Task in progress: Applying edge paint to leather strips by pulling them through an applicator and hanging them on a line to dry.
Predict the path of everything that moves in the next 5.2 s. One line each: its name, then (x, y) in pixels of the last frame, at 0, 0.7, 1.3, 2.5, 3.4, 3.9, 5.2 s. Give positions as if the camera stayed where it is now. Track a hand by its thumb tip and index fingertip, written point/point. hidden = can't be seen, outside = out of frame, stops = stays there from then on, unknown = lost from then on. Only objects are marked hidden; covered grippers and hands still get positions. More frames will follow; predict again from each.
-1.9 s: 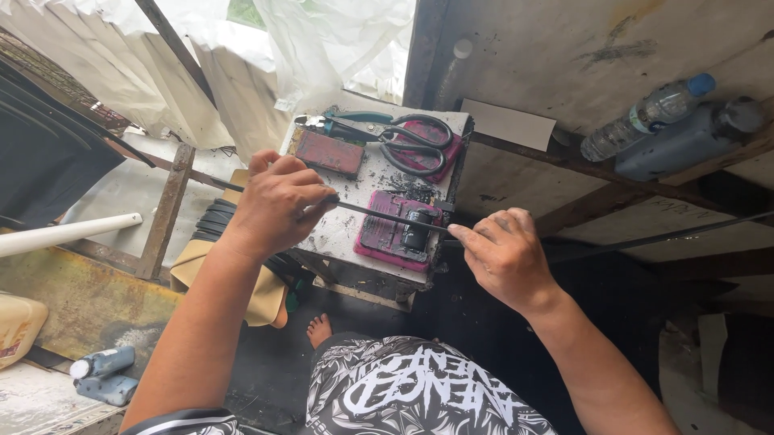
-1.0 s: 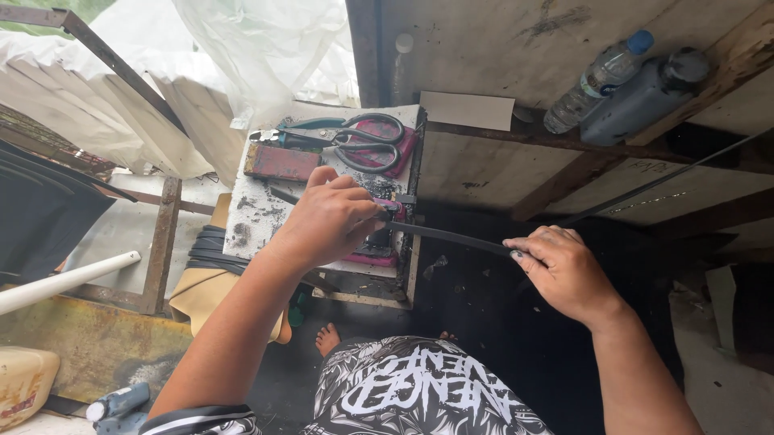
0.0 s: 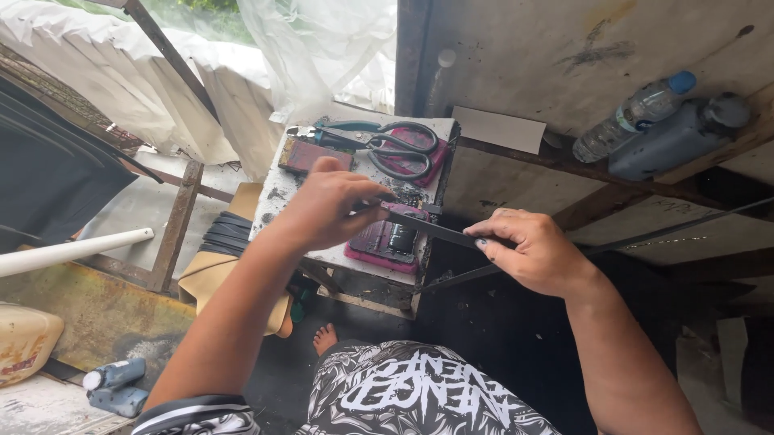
black leather strip: (447, 234) (394, 226) (450, 243) (501, 262) (596, 291) (615, 264) (613, 254)
left hand: (386, 213)/(389, 200) (303, 204)/(301, 199) (349, 216)/(347, 215) (404, 234)/(397, 233) (481, 274)/(483, 266) (491, 299)/(490, 305) (493, 303)/(495, 309)
right hand: (485, 240)/(469, 233) (453, 238)/(443, 236) (509, 259)/(498, 257) (568, 290)/(554, 278) (679, 341)/(680, 322) (658, 309)/(658, 293) (644, 307)/(650, 286)

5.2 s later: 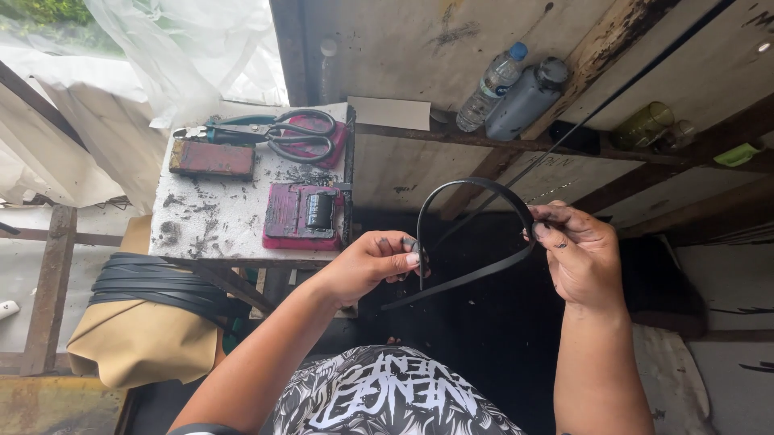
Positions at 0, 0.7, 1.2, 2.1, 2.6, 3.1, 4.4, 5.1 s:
black leather strip: (502, 191) (506, 221) (608, 304) outside outside outside outside outside
left hand: (420, 258)/(423, 263) (417, 229)/(414, 226) (560, 262)/(568, 263) unknown
right hand: (533, 229)/(532, 211) (539, 244)/(533, 230) (660, 322)/(638, 303) outside outside outside outside unknown

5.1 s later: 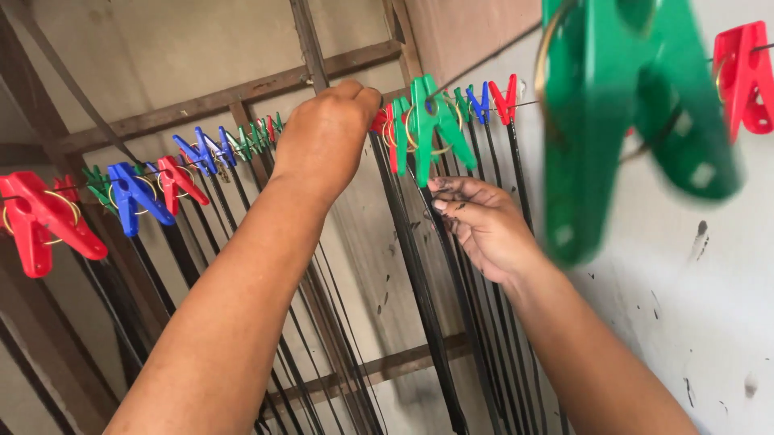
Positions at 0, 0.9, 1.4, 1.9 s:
black leather strip: (466, 296) (461, 288) (448, 289) (435, 294)
left hand: (347, 120)/(363, 119) (353, 116)/(367, 126) (376, 100)/(373, 114) (371, 104)/(372, 112)
right hand: (435, 206)/(432, 183) (426, 194)/(424, 176) (427, 199)/(419, 183) (451, 251)/(424, 262)

